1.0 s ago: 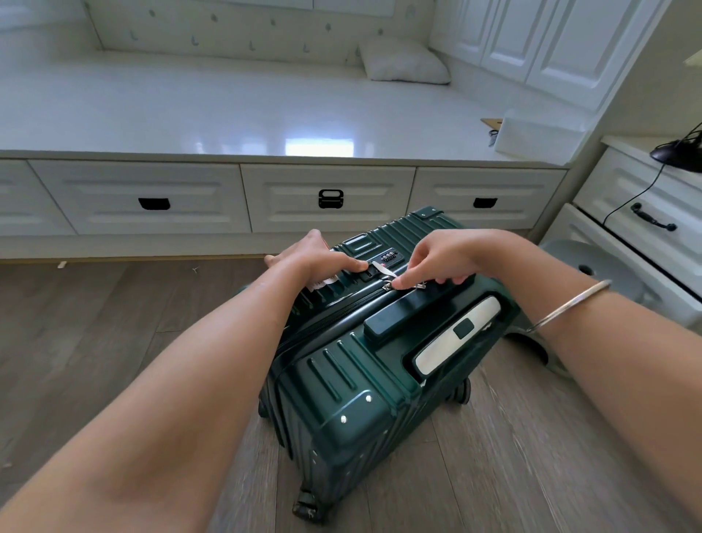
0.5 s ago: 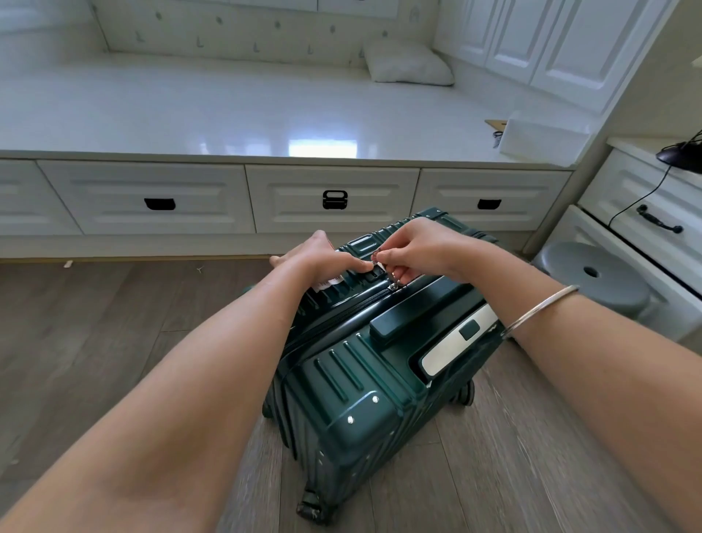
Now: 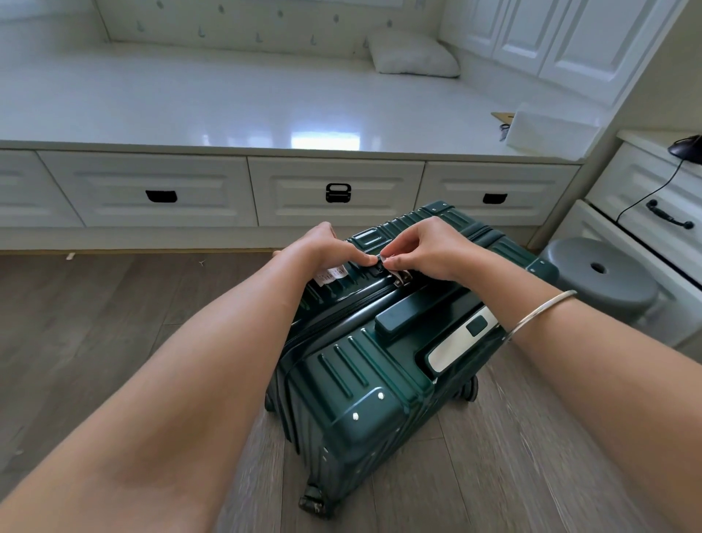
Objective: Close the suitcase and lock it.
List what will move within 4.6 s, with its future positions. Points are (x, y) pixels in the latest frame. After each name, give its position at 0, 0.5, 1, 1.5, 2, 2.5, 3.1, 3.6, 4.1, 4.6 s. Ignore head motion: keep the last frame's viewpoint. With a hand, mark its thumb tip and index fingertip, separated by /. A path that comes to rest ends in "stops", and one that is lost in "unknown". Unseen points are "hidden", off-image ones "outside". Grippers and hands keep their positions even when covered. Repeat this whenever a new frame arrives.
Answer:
left hand: (381, 260)/(337, 245) (376, 259)/(329, 237) (379, 259)/(331, 241) (376, 259)/(329, 238) (380, 258)/(331, 240) (380, 258)/(331, 242) (379, 259)/(328, 241) (376, 263)/(328, 244) (385, 258)/(339, 263) (370, 251)/(349, 258)
right hand: (381, 263)/(378, 256) (380, 269)/(373, 264) (378, 273)/(384, 276) (383, 266)/(383, 260) (382, 259)/(381, 259) (381, 262)/(378, 261) (397, 280)/(373, 260) (392, 285)/(369, 268) (394, 287)/(375, 264) (399, 283)/(385, 244)

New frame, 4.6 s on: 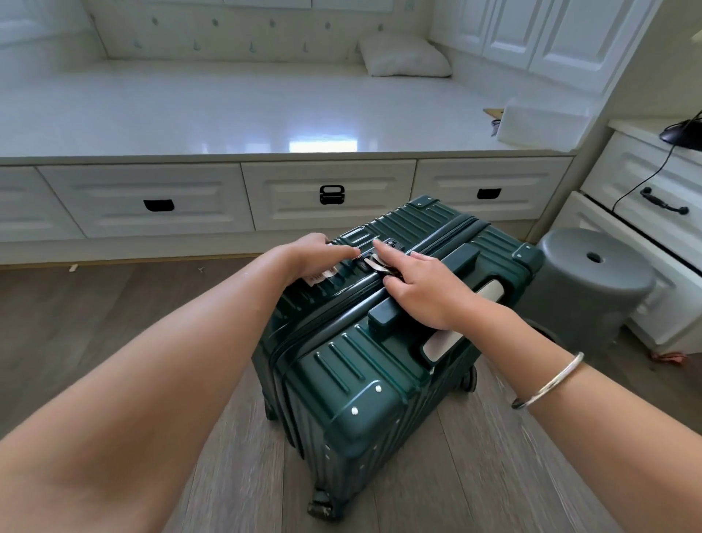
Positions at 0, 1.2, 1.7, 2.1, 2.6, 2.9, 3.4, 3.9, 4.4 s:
dark green hard-shell suitcase: (382, 332) (554, 425) outside hidden hidden hidden hidden hidden hidden
left hand: (357, 248)/(338, 256) (504, 360)/(458, 313) outside unknown
right hand: (385, 277)/(371, 239) (579, 457)/(693, 467) outside unknown

